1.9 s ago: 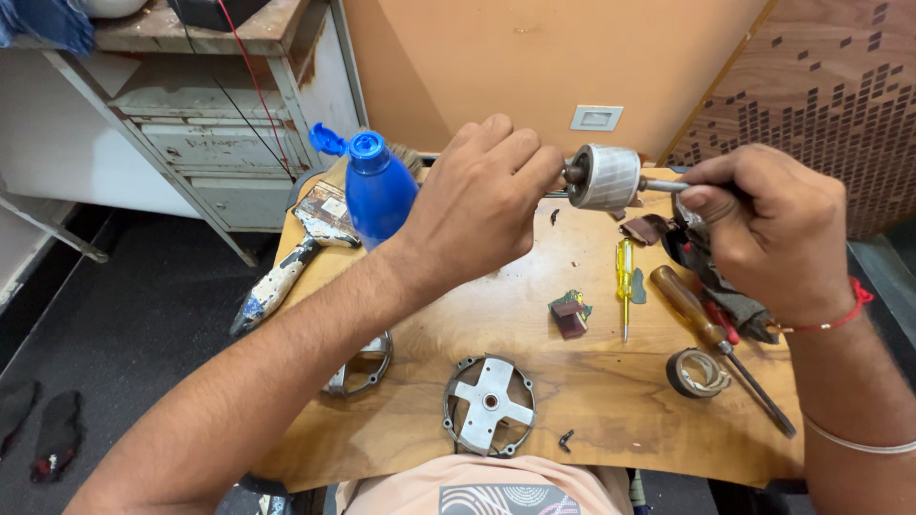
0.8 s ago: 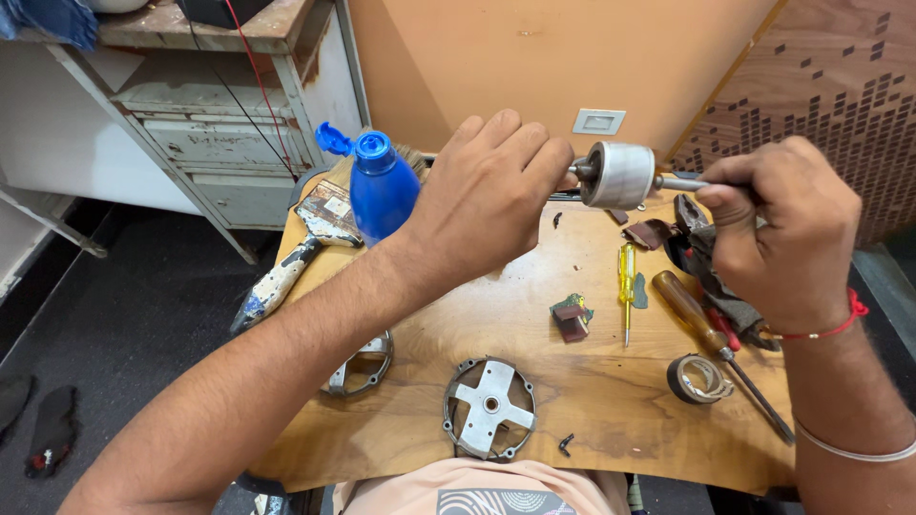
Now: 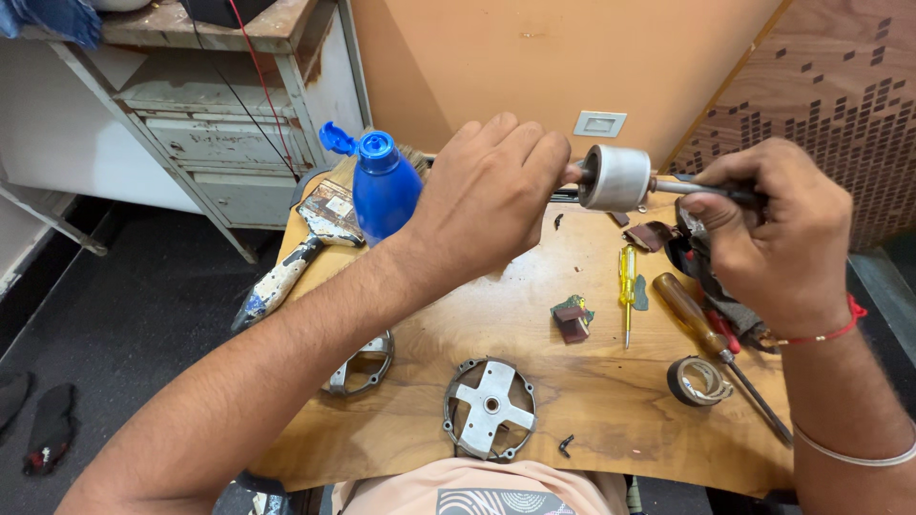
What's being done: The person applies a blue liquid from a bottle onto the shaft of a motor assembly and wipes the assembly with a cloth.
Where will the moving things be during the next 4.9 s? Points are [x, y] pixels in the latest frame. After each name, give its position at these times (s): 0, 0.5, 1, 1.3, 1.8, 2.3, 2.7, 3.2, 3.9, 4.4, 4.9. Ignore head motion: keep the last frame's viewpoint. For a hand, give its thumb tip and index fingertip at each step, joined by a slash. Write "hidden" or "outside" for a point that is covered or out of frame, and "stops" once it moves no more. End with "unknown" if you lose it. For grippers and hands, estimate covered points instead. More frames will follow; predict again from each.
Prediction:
silver motor rotor with shaft: [617, 179] [621, 181] [613, 181] [608, 184] [677, 170] [779, 148] [833, 121] [686, 157] [634, 154] [609, 159] [600, 148]
dark grey cloth rag: [724, 302] [724, 302] [724, 302] [724, 302] [724, 302] [742, 282] [741, 185] [738, 163] [667, 168] [635, 171] [625, 165]
left hand: [567, 176]/[550, 168] [570, 175]/[548, 172] [571, 174]/[546, 169] [555, 144]/[543, 153] [573, 127]/[571, 145] [720, 260]/[729, 248] [704, 144]/[694, 159] [591, 96]/[669, 88] [529, 112]/[610, 107] [514, 118]/[581, 114] [512, 103]/[584, 104]
right hand: [683, 183]/[712, 178] [708, 177]/[716, 201] [684, 189]/[714, 185] [686, 186]/[696, 212] [765, 175]/[772, 202] [864, 207]/[856, 217] [884, 203]/[883, 213] [732, 214]/[753, 229] [676, 205]/[691, 220] [649, 223]/[653, 230] [645, 215]/[623, 245]

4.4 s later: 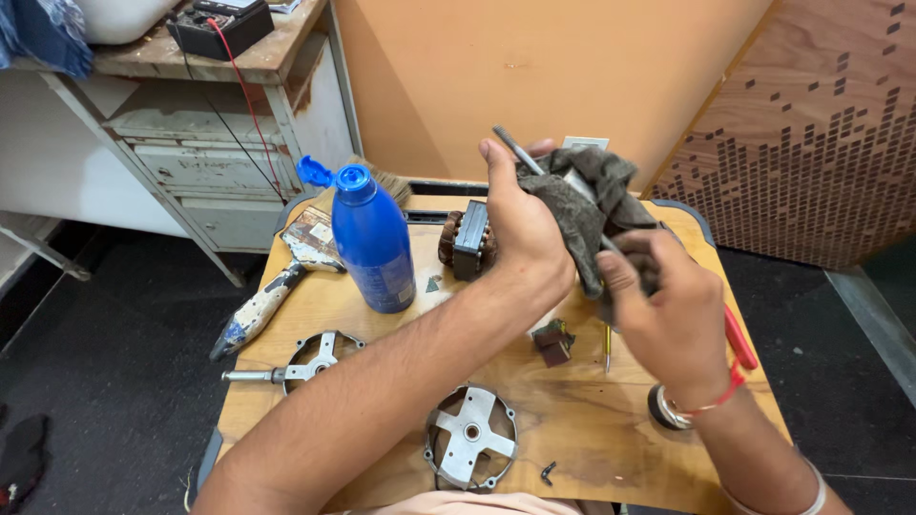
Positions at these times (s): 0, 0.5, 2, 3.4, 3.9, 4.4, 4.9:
silver motor rotor with shaft: [574, 189] [564, 178] [557, 177] [548, 174] [560, 189] [650, 175] [777, 181]
dark grey cloth rag: [587, 207] [576, 202] [566, 199] [561, 199] [563, 211] [601, 252] [689, 287]
left hand: [481, 149]/[546, 145] [478, 136]/[548, 136] [471, 135]/[535, 124] [488, 129]/[555, 135] [516, 129]/[572, 170] [563, 142]/[582, 184] [715, 245]/[713, 244]
right hand: [613, 252]/[618, 258] [610, 243]/[592, 272] [597, 237]/[596, 247] [590, 228]/[572, 261] [596, 240]/[597, 275] [693, 231]/[672, 273] [809, 230]/[775, 271]

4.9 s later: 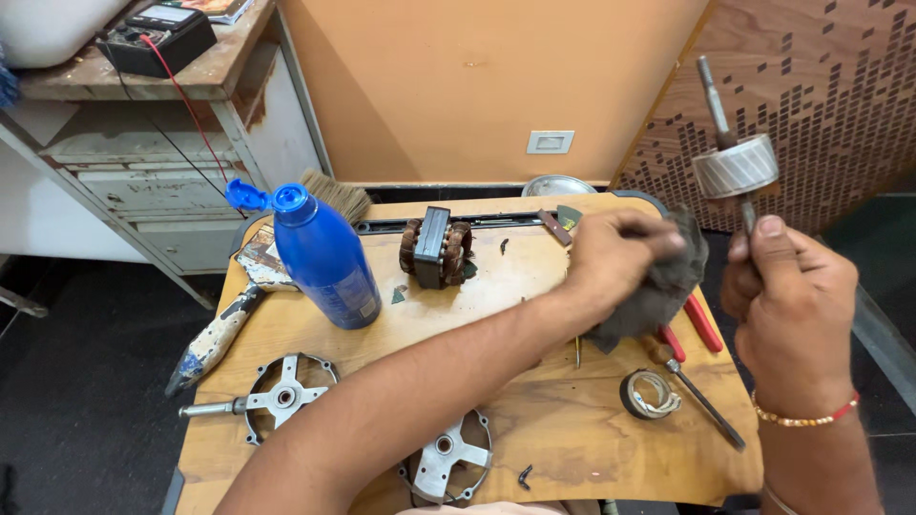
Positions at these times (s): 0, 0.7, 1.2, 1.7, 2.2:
silver motor rotor with shaft: [736, 167] [555, 256] [500, 259] [483, 255] [517, 251]
dark grey cloth rag: [658, 279] [622, 332] stops
motor stator with copper windings: [435, 248] [435, 248] [435, 264] [442, 259] [489, 256]
left hand: [682, 234]/[680, 233] [470, 319]/[465, 255] [443, 270]/[455, 196] [441, 270]/[451, 225] [473, 280]/[489, 202]
right hand: [770, 216]/[740, 259] [603, 278]/[612, 275] [540, 264]/[564, 269] [519, 258]/[532, 260] [556, 259]/[585, 257]

